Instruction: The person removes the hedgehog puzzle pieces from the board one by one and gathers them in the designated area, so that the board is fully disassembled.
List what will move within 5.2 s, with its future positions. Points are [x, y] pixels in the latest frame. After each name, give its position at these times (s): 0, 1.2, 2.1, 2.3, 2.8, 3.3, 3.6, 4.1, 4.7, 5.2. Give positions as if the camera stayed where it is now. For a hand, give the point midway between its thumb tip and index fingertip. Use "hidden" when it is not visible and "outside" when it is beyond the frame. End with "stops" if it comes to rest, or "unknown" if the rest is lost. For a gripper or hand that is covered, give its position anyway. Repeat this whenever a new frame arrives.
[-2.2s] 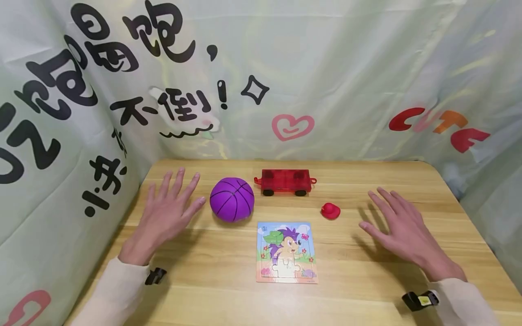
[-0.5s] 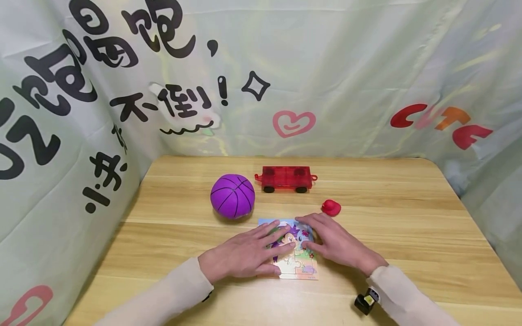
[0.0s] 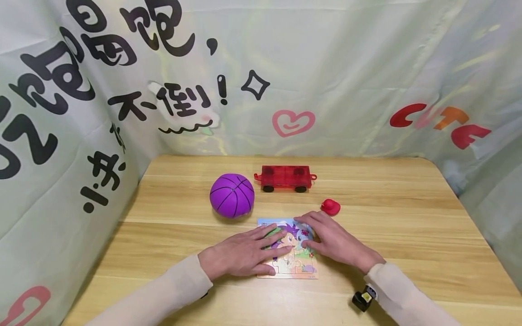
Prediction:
puzzle piece with cloud and pink butterfly: [302, 231] [302, 230] [301, 229] [301, 227] [307, 228] [348, 230] [369, 232] [380, 227] stops
right hand: [302, 233] [303, 235] [301, 232] [304, 228] [313, 224] [353, 226] [376, 227] [385, 222] stops

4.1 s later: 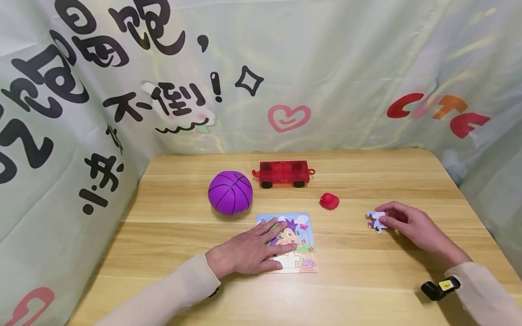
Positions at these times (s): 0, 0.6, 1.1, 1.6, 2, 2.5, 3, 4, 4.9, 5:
puzzle piece with purple hedgehog spikes: [285, 223] [285, 223] [285, 223] [285, 223] [285, 223] [285, 223] [284, 224] [298, 224] [348, 218] [350, 218]
right hand: [383, 215] [384, 214] [385, 217] [376, 214] [334, 223] [299, 227] [297, 227] [314, 225] [366, 221] [368, 221]

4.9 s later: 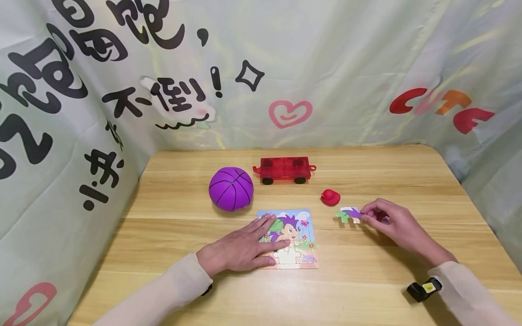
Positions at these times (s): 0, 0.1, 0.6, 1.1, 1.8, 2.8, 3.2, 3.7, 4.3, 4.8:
right hand: [368, 218] [370, 217] [377, 215] [372, 219] [370, 218] [369, 217] [345, 219] [308, 226] [286, 223] [280, 224]

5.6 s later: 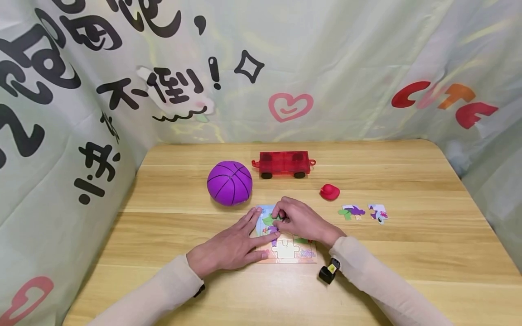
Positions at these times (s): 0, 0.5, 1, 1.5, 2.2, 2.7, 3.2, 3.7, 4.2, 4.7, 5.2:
puzzle piece with green tree and sky: [269, 216] [270, 217] [271, 215] [299, 217] [330, 216] stops
right hand: [278, 223] [277, 213] [281, 209] [309, 218] [342, 213] [340, 210] stops

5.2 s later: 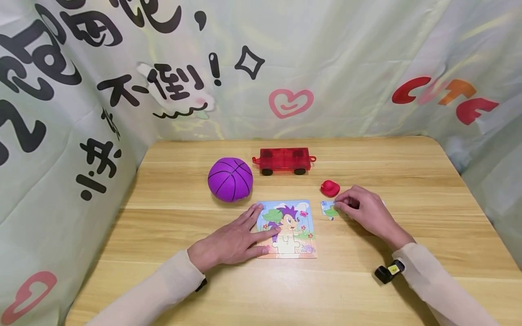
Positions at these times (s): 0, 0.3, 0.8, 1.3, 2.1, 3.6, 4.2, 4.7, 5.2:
puzzle piece with snout and red flower: [302, 229] [302, 229] [302, 229] [302, 229] [300, 228] [388, 228] [387, 233] stops
right hand: [340, 205] [327, 216] [310, 228] [310, 229] [310, 227] [404, 226] [399, 227] [396, 228] [395, 224]

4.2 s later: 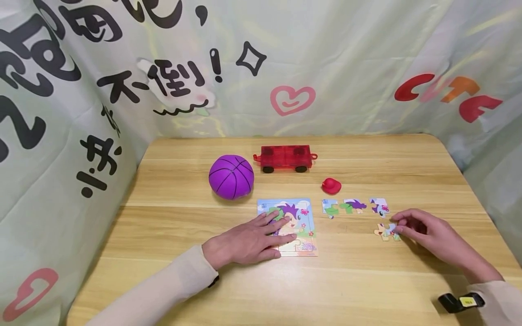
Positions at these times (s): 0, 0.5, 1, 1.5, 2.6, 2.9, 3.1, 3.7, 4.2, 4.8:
right hand: [400, 225] [398, 226] [397, 222] [354, 214] [341, 213] [341, 213] [341, 213] [326, 219] [307, 229] [298, 221]

